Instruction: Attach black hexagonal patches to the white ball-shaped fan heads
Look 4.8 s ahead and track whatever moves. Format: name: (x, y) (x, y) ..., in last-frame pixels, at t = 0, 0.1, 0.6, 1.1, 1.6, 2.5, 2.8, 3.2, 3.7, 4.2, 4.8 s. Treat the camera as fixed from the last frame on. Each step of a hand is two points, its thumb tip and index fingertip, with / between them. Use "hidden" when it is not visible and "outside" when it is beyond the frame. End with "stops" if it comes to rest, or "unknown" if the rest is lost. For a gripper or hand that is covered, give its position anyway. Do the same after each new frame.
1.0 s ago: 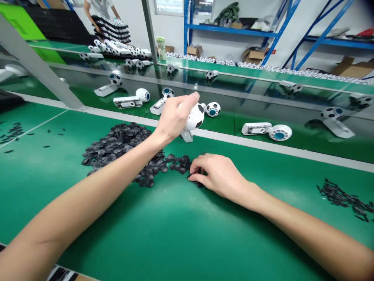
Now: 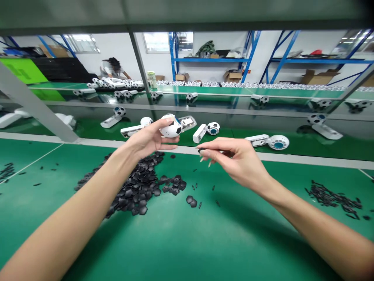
white soccer-ball handheld fan: (176, 126) (179, 124) (187, 127) (192, 126) (188, 121) (186, 118) (186, 116) (186, 112) (189, 123) (195, 124) (195, 122)
black hexagonal patch: (200, 149) (202, 146) (206, 144) (203, 147) hidden hidden hidden hidden hidden hidden hidden
black hexagonal patch: hidden hidden hidden hidden hidden (177, 183) (176, 181) (194, 139) (195, 142) (196, 146) (196, 143)
left hand: (176, 119)/(174, 123) (177, 120)/(175, 119) (186, 122)/(189, 126) (198, 136)/(205, 137) (201, 137)/(196, 135) (184, 117)/(178, 103) (184, 121)/(175, 105) (190, 126)/(179, 116) (186, 129)/(182, 123) (189, 136)/(185, 123) (190, 135)/(184, 121)
right hand: (200, 152)/(196, 152) (200, 150)/(198, 146) (201, 149)/(212, 151) (195, 148)/(208, 154) (208, 143)/(203, 147) (180, 183)/(180, 183) (178, 179)/(180, 182) (196, 141)/(195, 147) (194, 144)/(197, 148) (188, 148)/(200, 152) (193, 144)/(197, 147)

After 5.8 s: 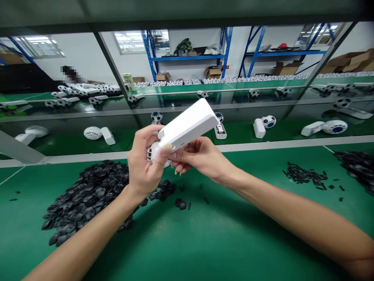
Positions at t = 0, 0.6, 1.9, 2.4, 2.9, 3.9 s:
white soccer-ball handheld fan: (181, 133) (192, 141) (238, 129) stops
white soccer-ball handheld fan: hidden hidden (216, 127) (177, 117) (168, 128) (170, 139)
black hexagonal patch: (179, 202) (179, 202) (179, 202) (179, 202) (176, 207) (171, 164)
left hand: (172, 146)/(164, 131) (181, 149)/(173, 136) (226, 134)/(219, 131) (181, 104)/(185, 113) (154, 109)/(169, 127) (179, 128)/(167, 125)

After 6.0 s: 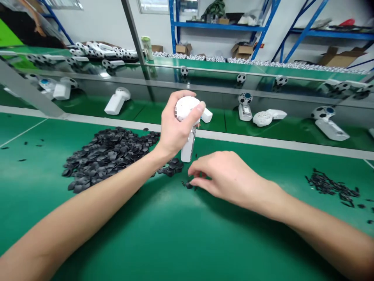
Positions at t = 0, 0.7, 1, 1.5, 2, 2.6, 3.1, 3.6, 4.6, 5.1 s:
white soccer-ball handheld fan: (188, 125) (186, 122) (186, 121) (186, 129) (202, 155) (202, 156) (202, 161) (204, 157) (183, 116) (182, 116)
black hexagonal patch: (190, 185) (181, 179) (186, 165) (209, 119) (204, 131) hidden hidden hidden hidden hidden
left hand: (208, 103)/(195, 98) (209, 102)/(195, 96) (207, 106)/(191, 98) (200, 94)/(190, 100) (214, 105)/(204, 122) (214, 109)/(205, 123) (222, 117)/(209, 127) (228, 101)/(212, 118) (201, 100)/(191, 96) (198, 98)/(188, 97)
right hand: (194, 179)/(194, 181) (196, 180)/(187, 191) (198, 168)/(187, 179) (212, 121)/(207, 120) (205, 131)/(208, 130) (199, 137)/(214, 134) (204, 141)/(224, 134) (200, 133)/(223, 129) (182, 166)/(187, 167) (205, 175)/(190, 189)

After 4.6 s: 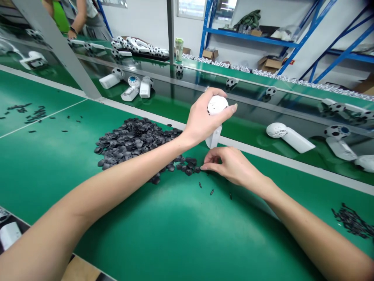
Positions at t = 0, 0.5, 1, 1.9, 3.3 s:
white soccer-ball handheld fan: (216, 119) (215, 119) (219, 121) (232, 129) (234, 137)
black hexagonal patch: (198, 169) (219, 171) (237, 134) (244, 134) hidden
right hand: (201, 166)/(206, 168) (237, 180)/(222, 190) (239, 138)/(237, 140) (236, 142)/(247, 134) (238, 145)/(257, 150)

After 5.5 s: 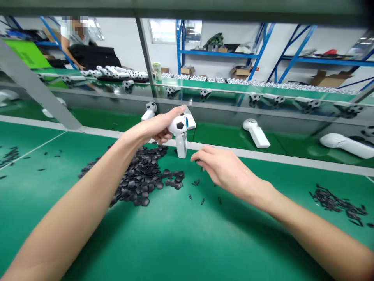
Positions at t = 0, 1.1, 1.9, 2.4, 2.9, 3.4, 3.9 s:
white soccer-ball handheld fan: (181, 133) (207, 115) (203, 115) (209, 115) (205, 109) (206, 110) (203, 108)
black hexagonal patch: (195, 160) (219, 129) hidden hidden hidden hidden hidden
left hand: (188, 107)/(174, 129) (211, 115)/(216, 122) (219, 120)/(207, 121) (223, 119)/(210, 121) (219, 126)/(213, 125) (226, 131)/(215, 128) (223, 127)/(210, 123)
right hand: (201, 162)/(193, 163) (215, 127)/(224, 136) (220, 130)/(215, 132) (214, 133)/(214, 123) (212, 137)/(216, 142) (213, 139)/(217, 145) (222, 133)/(218, 141)

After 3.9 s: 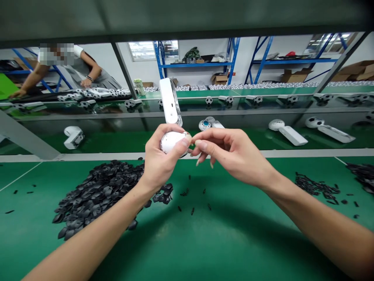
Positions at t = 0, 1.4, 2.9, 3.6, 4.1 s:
white soccer-ball handheld fan: (173, 123) (186, 133) (184, 134) (185, 132) (188, 125)
left hand: (193, 138)/(183, 136) (200, 138)/(193, 136) (185, 132)/(189, 137) (188, 134)/(195, 143) (191, 132)/(190, 108)
right hand: (193, 144)/(191, 152) (181, 163)/(183, 128) (181, 163)/(181, 130) (188, 151)/(191, 138) (188, 151)/(198, 133)

